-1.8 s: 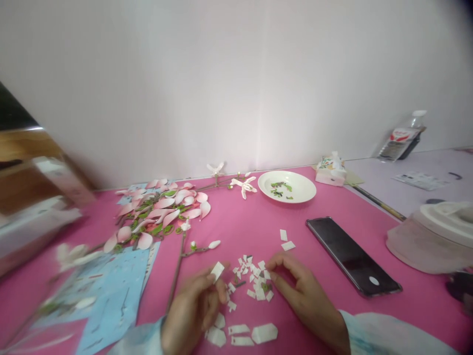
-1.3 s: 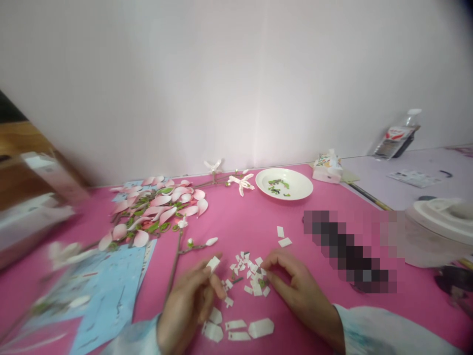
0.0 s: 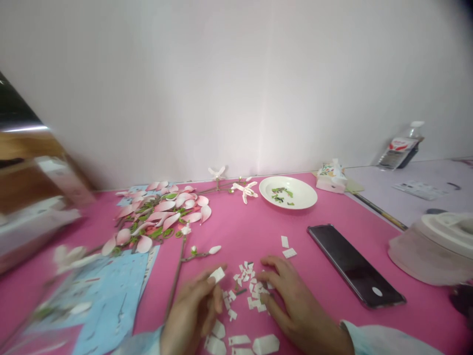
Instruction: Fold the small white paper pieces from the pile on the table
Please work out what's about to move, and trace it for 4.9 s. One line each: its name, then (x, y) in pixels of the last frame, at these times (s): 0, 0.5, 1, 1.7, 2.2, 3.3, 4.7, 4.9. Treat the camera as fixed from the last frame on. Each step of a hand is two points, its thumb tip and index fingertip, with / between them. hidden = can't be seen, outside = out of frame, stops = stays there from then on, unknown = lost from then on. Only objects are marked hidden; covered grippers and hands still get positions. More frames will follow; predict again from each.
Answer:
white rectangular piece: (217, 275) (219, 278) (221, 279) (223, 281) (229, 291) (248, 338) (245, 342) (245, 344)
tiny white piece: hidden hidden hidden hidden (260, 297) (259, 344) (261, 338) (261, 338)
left hand: (218, 273)/(222, 302) (218, 274)/(229, 271) (219, 276)/(231, 270) (222, 280)/(234, 273) (230, 289)/(239, 285) unknown
right hand: (267, 291)/(259, 281) (263, 295)/(252, 281) (266, 290)/(254, 286) (267, 290)/(260, 293) (269, 291)/(268, 299) (264, 337)/(273, 347) (262, 334)/(271, 354) (264, 333)/(272, 354)

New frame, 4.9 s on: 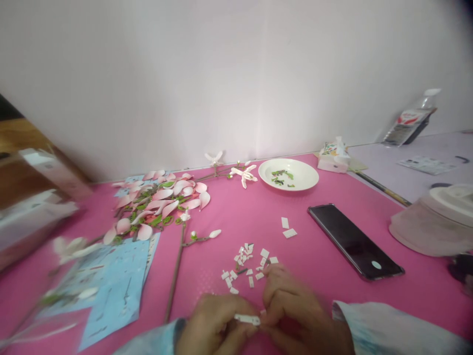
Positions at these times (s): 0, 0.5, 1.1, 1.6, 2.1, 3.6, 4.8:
white rectangular piece: (247, 319) (248, 320) (248, 320) (247, 320) (247, 321) (216, 268) (229, 271)
left hand: (255, 321)/(257, 323) (258, 327)/(258, 327) (259, 326)/(261, 322) (259, 329)/(259, 325) (259, 328)/(260, 324) (214, 261)/(213, 272) (230, 271)/(231, 269)
right hand: (265, 310)/(273, 329) (267, 310)/(277, 329) (266, 307)/(277, 327) (266, 306)/(275, 324) (266, 307)/(276, 328) (277, 279)/(278, 289) (272, 272)/(266, 274)

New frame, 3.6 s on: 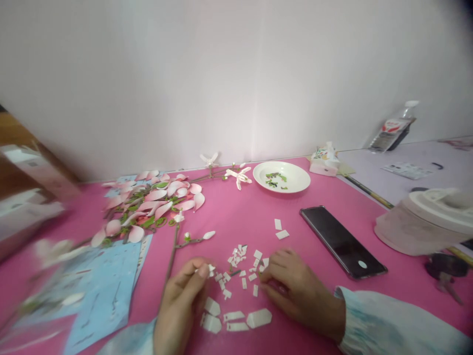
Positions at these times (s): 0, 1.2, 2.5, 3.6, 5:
white rectangular piece: (209, 269) (223, 273) (222, 269) (219, 273) (225, 276)
left hand: (207, 262)/(206, 273) (223, 272)/(224, 270) (225, 268)/(225, 267) (223, 272)/(216, 274) (230, 275)/(223, 276)
right hand: (269, 279)/(270, 288) (265, 272)/(259, 274) (247, 254)/(246, 259) (252, 259)/(246, 265) (254, 261)/(246, 262)

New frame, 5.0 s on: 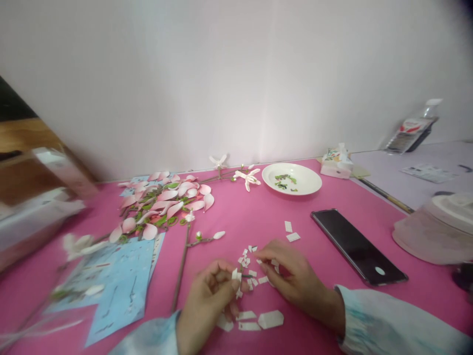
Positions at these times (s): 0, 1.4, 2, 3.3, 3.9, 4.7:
white rectangular piece: (236, 276) (248, 290) (248, 297) (245, 300) (244, 303) (245, 309)
tiny white piece: (259, 261) (254, 300) (255, 298) (253, 299) (253, 303) hidden
left hand: (242, 275)/(235, 276) (260, 294)/(253, 297) (259, 302)/(255, 308) (261, 304)/(253, 312) (254, 306)/(252, 315) (253, 310)/(250, 322)
right hand: (265, 262)/(257, 263) (260, 296)/(259, 301) (258, 298)/(258, 299) (259, 298)/(260, 306) (259, 302)/(257, 303) (260, 309)/(260, 311)

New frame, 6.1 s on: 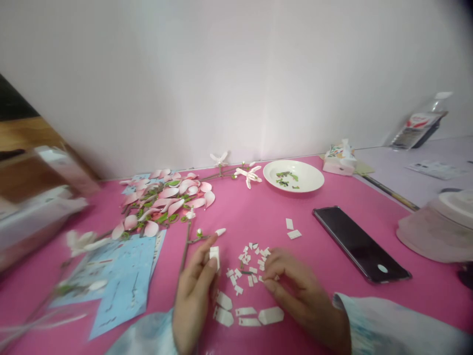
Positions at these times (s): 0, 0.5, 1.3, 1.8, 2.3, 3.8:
white rectangular piece: hidden hidden (233, 268) (236, 274) (242, 288) (251, 307)
right hand: (269, 276)/(269, 285) (266, 280)/(253, 274) (266, 283)/(260, 290) (266, 279)/(255, 275) (265, 292)/(255, 293) (263, 301)/(268, 306)

